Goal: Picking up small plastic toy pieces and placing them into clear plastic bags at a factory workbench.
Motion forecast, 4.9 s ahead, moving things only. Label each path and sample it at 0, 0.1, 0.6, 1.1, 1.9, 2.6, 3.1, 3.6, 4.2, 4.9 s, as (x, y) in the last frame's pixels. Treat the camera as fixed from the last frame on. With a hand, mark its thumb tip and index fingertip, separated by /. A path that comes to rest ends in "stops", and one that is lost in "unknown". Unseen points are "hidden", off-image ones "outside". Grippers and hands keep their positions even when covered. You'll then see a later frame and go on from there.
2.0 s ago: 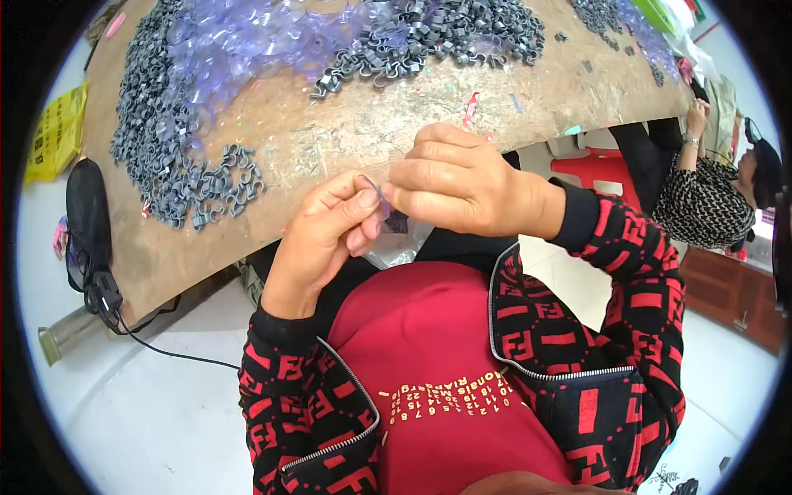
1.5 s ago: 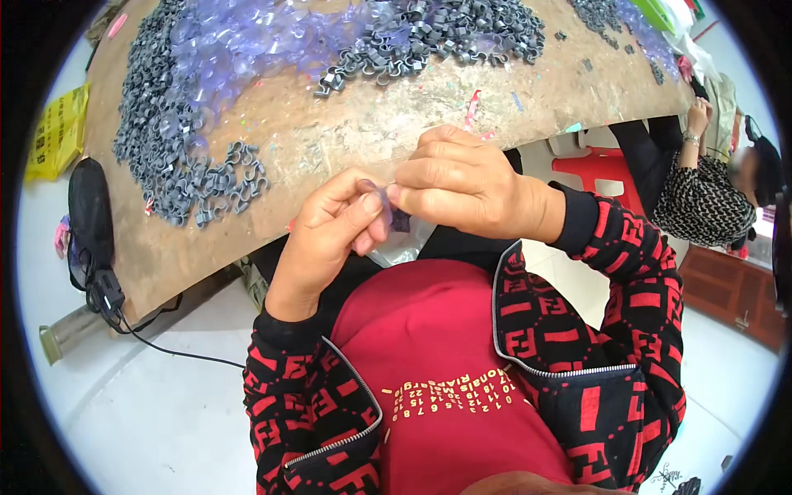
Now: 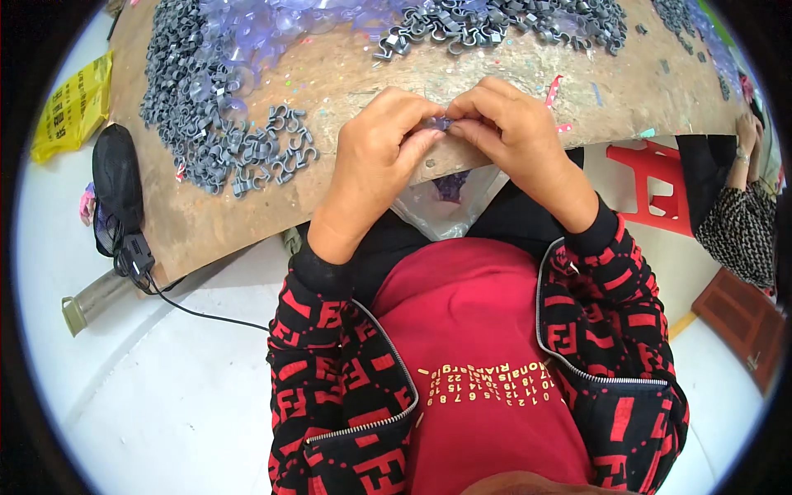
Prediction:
gray plastic clip: hidden hidden hidden hidden hidden (341, 144) (354, 137) (391, 139) (420, 139) (517, 131)
translucent purple suction cup: hidden hidden hidden hidden hidden hidden hidden (431, 119) (453, 113) (468, 110)
left hand: (433, 135)/(435, 111) (434, 134)/(434, 113) (429, 131)/(432, 121) (432, 132)/(429, 110) (280, 187)/(275, 176) (320, 138)/(312, 128) (352, 148)/(343, 133) (402, 156)/(399, 112) (409, 150)/(411, 128) (467, 120)/(464, 96)
right hand: (461, 123)/(458, 108) (461, 124)/(457, 108) (457, 127)/(448, 112) (459, 119)/(451, 101) (499, 114)/(487, 98) (413, 63)/(385, 45) (372, 41)/(344, 36) (446, 122)/(428, 81) (473, 109)/(460, 87) (526, 145)/(510, 116)

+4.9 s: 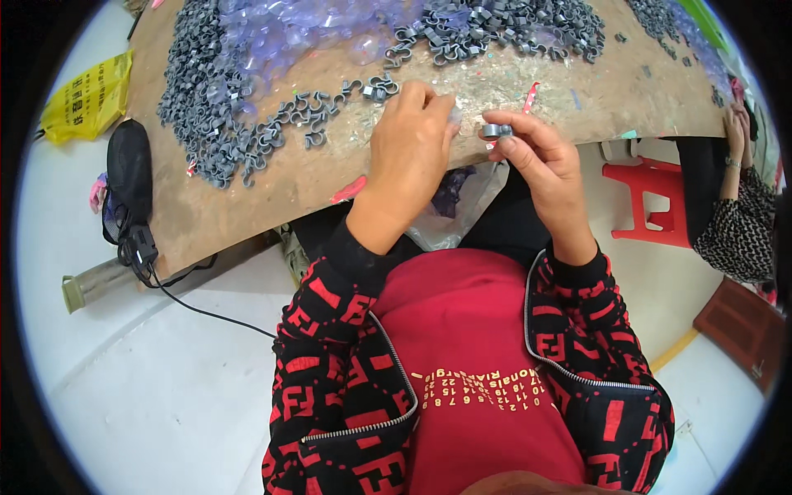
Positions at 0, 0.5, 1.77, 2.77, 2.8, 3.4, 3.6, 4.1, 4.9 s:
gray plastic clip: (496, 131) (474, 139) (458, 133) (472, 142) (472, 143) (466, 144) (462, 145) (452, 149) (442, 148)
translucent purple suction cup: (454, 116) (444, 138) (439, 137) (440, 152) (440, 151) (442, 154) (436, 153) (437, 160) (421, 155)
left hand: (453, 126)/(450, 104) (432, 126)/(426, 121) (430, 143)/(435, 128) (435, 152)/(444, 136) (435, 152)/(444, 136) (435, 156)/(436, 141) (430, 156)/(431, 139) (428, 161)/(433, 150) (419, 155)/(426, 150)
right hand: (505, 143)/(490, 119) (471, 155)/(473, 138) (466, 145)/(462, 121) (480, 155)/(474, 126) (480, 156)/(474, 127) (472, 157)/(470, 130) (473, 160)/(468, 133) (466, 157)/(460, 137) (457, 160)/(443, 138)

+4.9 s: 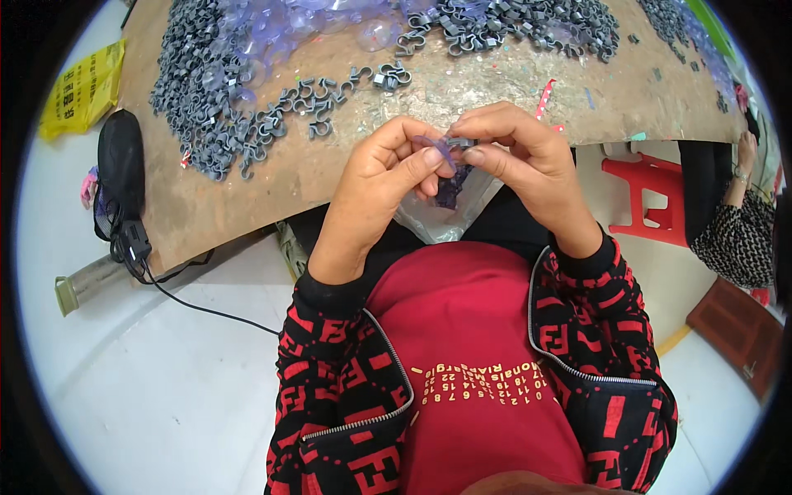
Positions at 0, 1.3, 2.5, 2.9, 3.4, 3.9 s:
gray plastic clip: (460, 144) (455, 158) (463, 135) (454, 126) (461, 128) (461, 128)
translucent purple suction cup: (437, 150) (444, 163) (453, 139) (434, 132) (442, 128) (455, 126)
left hand: (436, 149)/(441, 145) (440, 163)/(442, 151) (430, 162)/(444, 145) (438, 147)/(430, 118) (437, 133)/(443, 114) (434, 132)/(448, 121)
right hand: (475, 157)/(461, 133) (481, 163)/(470, 153) (462, 148)/(458, 131) (461, 135)/(454, 112) (465, 137)/(472, 119) (464, 136)/(468, 118)

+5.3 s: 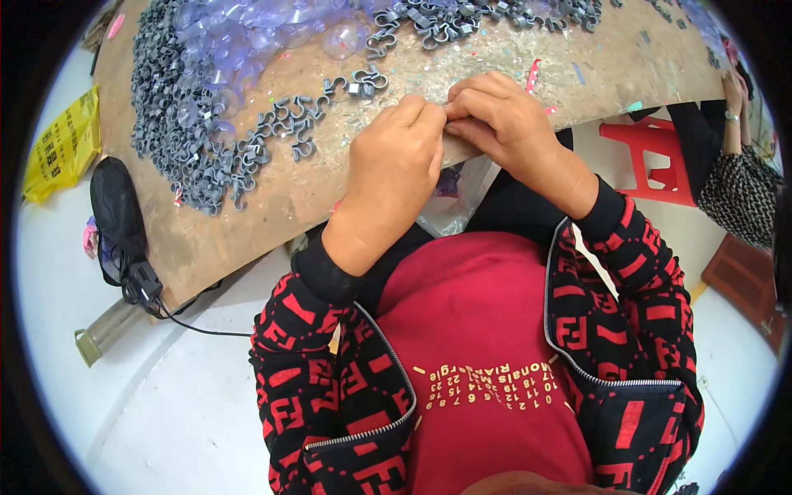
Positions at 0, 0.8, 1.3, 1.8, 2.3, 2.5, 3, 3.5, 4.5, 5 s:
translucent purple suction cup: hidden (444, 122) (439, 128) (434, 135) hidden hidden hidden hidden hidden hidden
gray plastic clip: (303, 148) (303, 148) (303, 148) (303, 148) (303, 148) (303, 148) (325, 143) (449, 94) (460, 112) (465, 105)
translucent purple suction cup: (344, 40) (344, 40) (344, 40) (344, 40) (344, 40) (344, 40) (344, 40) (345, 38) (424, 109) (433, 114)
left hand: (435, 137)/(438, 125) (440, 130)/(436, 112) (440, 131)/(447, 128) (428, 146)/(423, 126) (431, 205)/(425, 186) (307, 160)/(290, 148) (312, 153)/(304, 140) (335, 71)/(330, 40) (407, 112)/(419, 94) (432, 134)/(433, 118)
right hand: (458, 126)/(457, 112) (458, 122)/(458, 108) (460, 126)/(464, 115) (481, 106)/(472, 92) (487, 107)/(474, 95) (470, 108)/(460, 99) (360, 146)/(342, 124) (452, 105)/(439, 80) (471, 125)/(455, 92) (477, 120)/(465, 87)

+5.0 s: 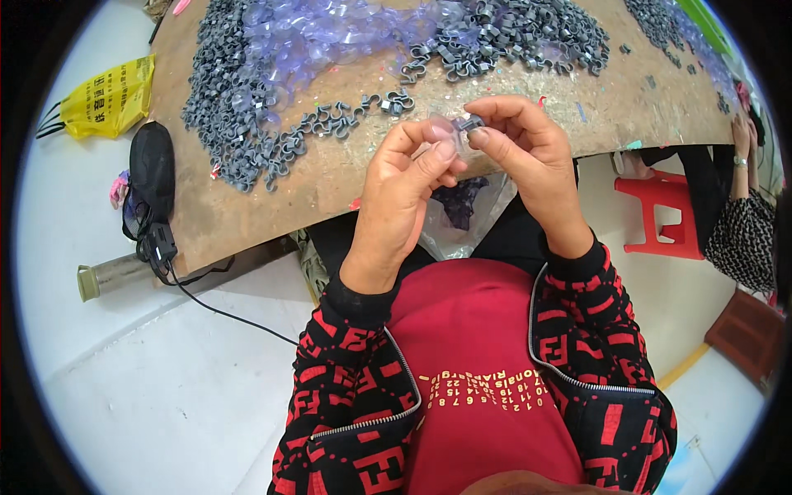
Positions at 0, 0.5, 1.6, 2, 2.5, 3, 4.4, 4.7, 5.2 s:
gray plastic clip: (469, 124) (471, 124) (461, 136) (452, 140) (481, 141) (468, 141) (445, 160) (450, 150) (454, 144)
translucent purple suction cup: (445, 132) (439, 141) (436, 145) (436, 145) (467, 151) (454, 141) (434, 162) (436, 152) (441, 152)
left hand: (440, 144)/(444, 133) (429, 143)/(437, 129) (443, 157)/(430, 135) (444, 157)/(435, 137) (455, 162)/(447, 145) (448, 160)/(442, 140) (432, 176)/(434, 144) (434, 160)/(432, 142) (435, 158)/(431, 147)
right hand: (478, 137)/(471, 110) (480, 137)/(471, 110) (469, 148)/(461, 122) (471, 144)/(462, 130) (489, 146)/(484, 132) (480, 146)/(471, 124) (453, 164)/(449, 150) (456, 156)/(458, 140) (454, 155)/(454, 135)

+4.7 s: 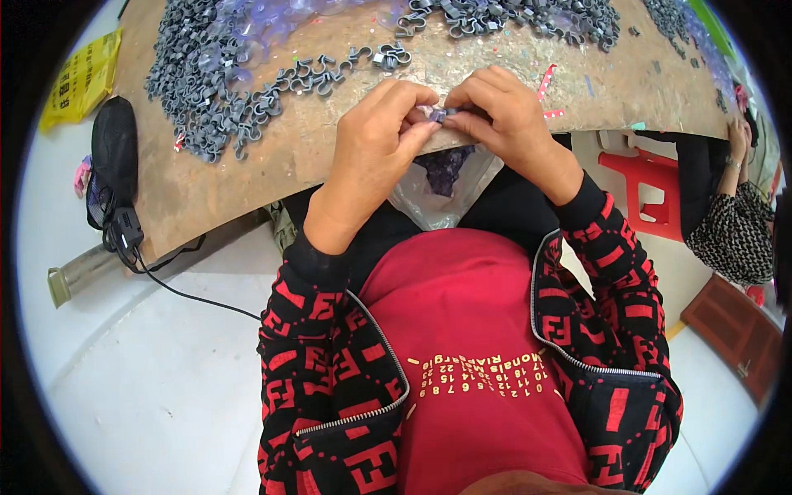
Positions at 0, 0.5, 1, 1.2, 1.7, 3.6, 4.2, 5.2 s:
gray plastic clip: (448, 113) (454, 106) (448, 104) (444, 100) (446, 106) (470, 120) (459, 121) (465, 127)
translucent purple suction cup: (431, 114) (437, 112) (440, 105) (437, 102) (433, 109) (450, 130) (431, 122) (443, 133)
left hand: (430, 123)/(430, 101) (431, 120)/(428, 107) (438, 111)/(436, 98) (437, 111)/(432, 97) (436, 117)/(432, 100) (421, 117)/(439, 113) (389, 101)/(426, 102) (438, 135)/(444, 123)
right hand: (453, 119)/(458, 102) (452, 118)/(453, 96) (459, 106)/(453, 92) (455, 104)/(449, 89) (457, 111)/(449, 91) (480, 125)/(472, 102) (478, 126)/(468, 102) (477, 134)/(468, 113)

